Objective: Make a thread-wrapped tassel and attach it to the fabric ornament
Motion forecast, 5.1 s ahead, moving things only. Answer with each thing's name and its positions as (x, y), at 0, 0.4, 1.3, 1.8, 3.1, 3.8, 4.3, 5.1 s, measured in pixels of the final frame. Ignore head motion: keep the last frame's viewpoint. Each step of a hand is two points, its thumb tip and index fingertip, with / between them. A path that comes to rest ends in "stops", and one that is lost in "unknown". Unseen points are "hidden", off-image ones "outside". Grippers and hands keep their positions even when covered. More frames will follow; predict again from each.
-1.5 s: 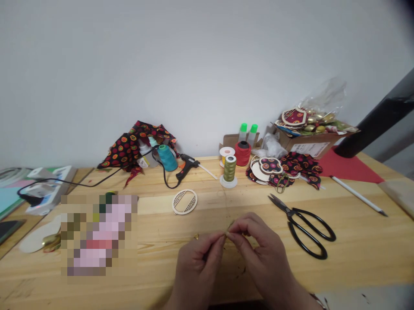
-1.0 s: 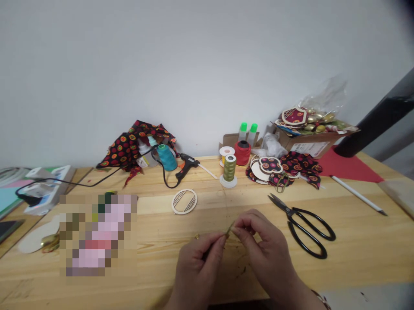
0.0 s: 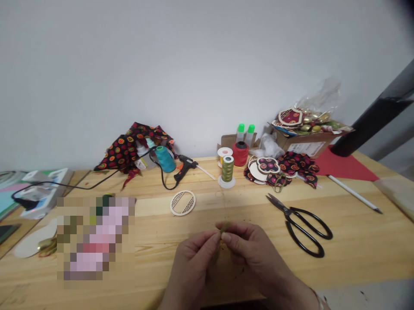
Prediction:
olive green thread bundle: (220, 235) (223, 233) (225, 234) (225, 232) (224, 234) (232, 230) (235, 225) (217, 252)
left hand: (221, 235)/(226, 238) (222, 234)/(228, 240) (226, 237)/(232, 237) (222, 235)/(228, 239) (226, 237)/(233, 236) (223, 236)/(229, 246) (217, 235)/(222, 239) (220, 237)/(224, 247)
right hand: (221, 236)/(215, 228) (223, 229)/(218, 228) (230, 222)/(231, 233) (238, 214)/(234, 222) (224, 233)/(223, 236) (245, 214)/(253, 225) (246, 201)/(251, 211) (214, 308)/outside

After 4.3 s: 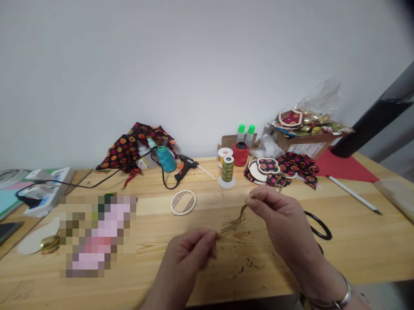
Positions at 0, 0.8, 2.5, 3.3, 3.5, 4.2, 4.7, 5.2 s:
olive green thread bundle: (234, 224) (217, 251) (203, 247) (197, 251) (195, 251) (199, 259) (203, 246) (206, 242)
black scissors: (310, 221) (310, 221) (310, 221) (310, 221) (310, 221) (292, 222) (252, 254) (239, 248)
left hand: (216, 234)/(222, 238) (220, 236)/(224, 246) (213, 217)/(214, 221) (215, 215)/(217, 220) (211, 216)/(213, 220) (213, 224)/(216, 230) (213, 226)/(218, 231) (216, 229)/(218, 241)
right hand: (246, 201)/(250, 210) (213, 305)/outside unknown

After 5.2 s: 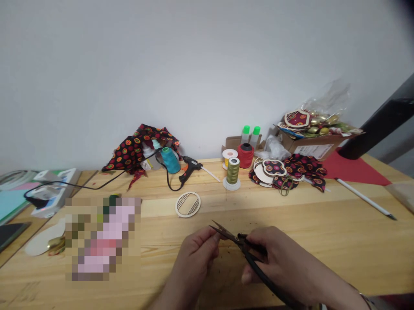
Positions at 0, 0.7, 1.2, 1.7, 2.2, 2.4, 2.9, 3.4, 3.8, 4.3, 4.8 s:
olive green thread bundle: (213, 245) (213, 245) (199, 265) (198, 265) (200, 265) (199, 265) (200, 256) (201, 235) (202, 236) (221, 245) (213, 239)
black scissors: (254, 256) (256, 256) (255, 262) (274, 270) (310, 231) stops
single thin olive thread: hidden hidden hidden hidden hidden hidden hidden hidden (271, 113) (239, 217) (244, 227)
left hand: (223, 233)/(225, 245) (222, 235)/(226, 244) (204, 218)/(206, 221) (202, 217)/(204, 220) (208, 220)/(209, 223) (209, 221)/(210, 224) (211, 226)/(213, 230) (206, 228)/(211, 234) (208, 228)/(212, 236) (227, 236)/(231, 248) (222, 230)/(222, 237)
right hand: (242, 279)/(256, 270) (246, 264)/(247, 277) (248, 281)/(255, 285) (280, 275)/(279, 271) (310, 233)/(309, 232) (310, 230)/(313, 235) (240, 218)/(230, 215) (222, 170)/(220, 175) (297, 83)/(301, 85) (245, 227)/(243, 234) (244, 257)/(238, 270)

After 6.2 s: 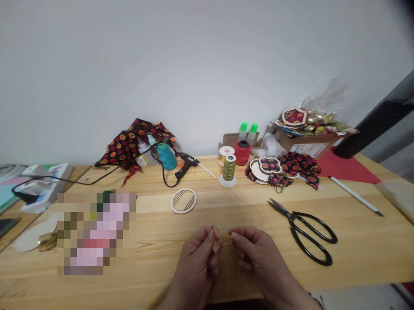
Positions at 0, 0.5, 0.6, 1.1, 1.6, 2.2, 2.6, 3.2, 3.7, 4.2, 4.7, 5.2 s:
olive green thread bundle: (212, 236) (214, 236) (212, 234) (220, 235) (222, 236) (224, 240) (224, 238) (227, 238) (227, 239) (229, 244) (214, 231) (215, 245)
left hand: (219, 228)/(217, 242) (219, 229)/(222, 243) (217, 227)/(222, 237) (226, 231)/(226, 248) (228, 233)/(231, 249) (228, 234)/(230, 253) (227, 234)/(230, 250) (229, 235)/(234, 258) (233, 238)/(230, 254) (236, 243)/(233, 257) (221, 225)/(222, 235) (219, 223)/(222, 228)
right hand: (230, 234)/(231, 236) (230, 232)/(232, 239) (231, 238)/(233, 246) (228, 238)/(224, 246) (233, 235)/(228, 243) (237, 237)/(233, 245) (236, 239)/(238, 253) (236, 234)/(236, 247) (233, 236)/(225, 227) (230, 243)/(227, 239) (229, 255)/(220, 225) (225, 261)/(218, 272)

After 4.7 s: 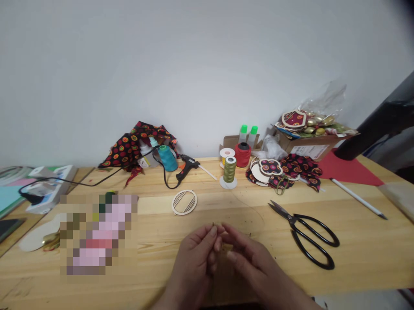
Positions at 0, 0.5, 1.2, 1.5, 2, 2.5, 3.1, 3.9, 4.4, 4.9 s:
olive green thread bundle: (214, 232) (215, 247) (229, 246) (230, 246) (233, 256) (230, 249) (232, 245) (233, 235) (231, 237) (231, 242)
left hand: (221, 226)/(222, 237) (219, 225)/(222, 229) (229, 237)/(235, 236) (228, 237)/(229, 222) (235, 250)/(227, 218) (231, 242)/(227, 218) (230, 241)/(237, 236) (229, 240)/(234, 249) (230, 240)/(234, 250) (230, 242)/(236, 244)
right hand: (229, 257)/(220, 227) (225, 263)/(218, 275) (235, 247)/(231, 223) (231, 251)/(227, 243) (228, 261)/(224, 260) (229, 243)/(231, 260) (234, 229)/(245, 243) (241, 220)/(236, 219) (238, 236)/(232, 232) (236, 234)/(235, 243)

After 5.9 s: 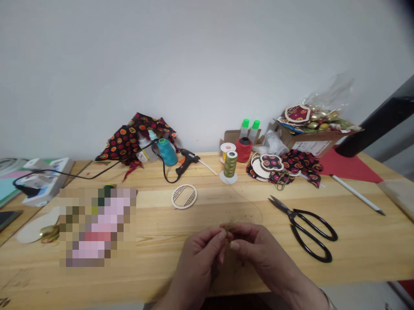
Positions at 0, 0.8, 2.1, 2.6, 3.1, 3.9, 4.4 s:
olive green thread bundle: (228, 232) (230, 235) (218, 226) (208, 218) (201, 220) (220, 231) (221, 232)
left hand: (225, 231)/(227, 252) (229, 235)/(233, 251) (216, 215)/(219, 220) (195, 208)/(196, 210) (178, 215)/(175, 216) (231, 241)/(232, 207) (225, 239)/(224, 212)
right hand: (226, 245)/(220, 231) (229, 230)/(237, 242) (217, 219)/(216, 240) (228, 225)/(225, 235) (238, 219)/(235, 229) (232, 228)/(230, 240) (234, 226)/(234, 240)

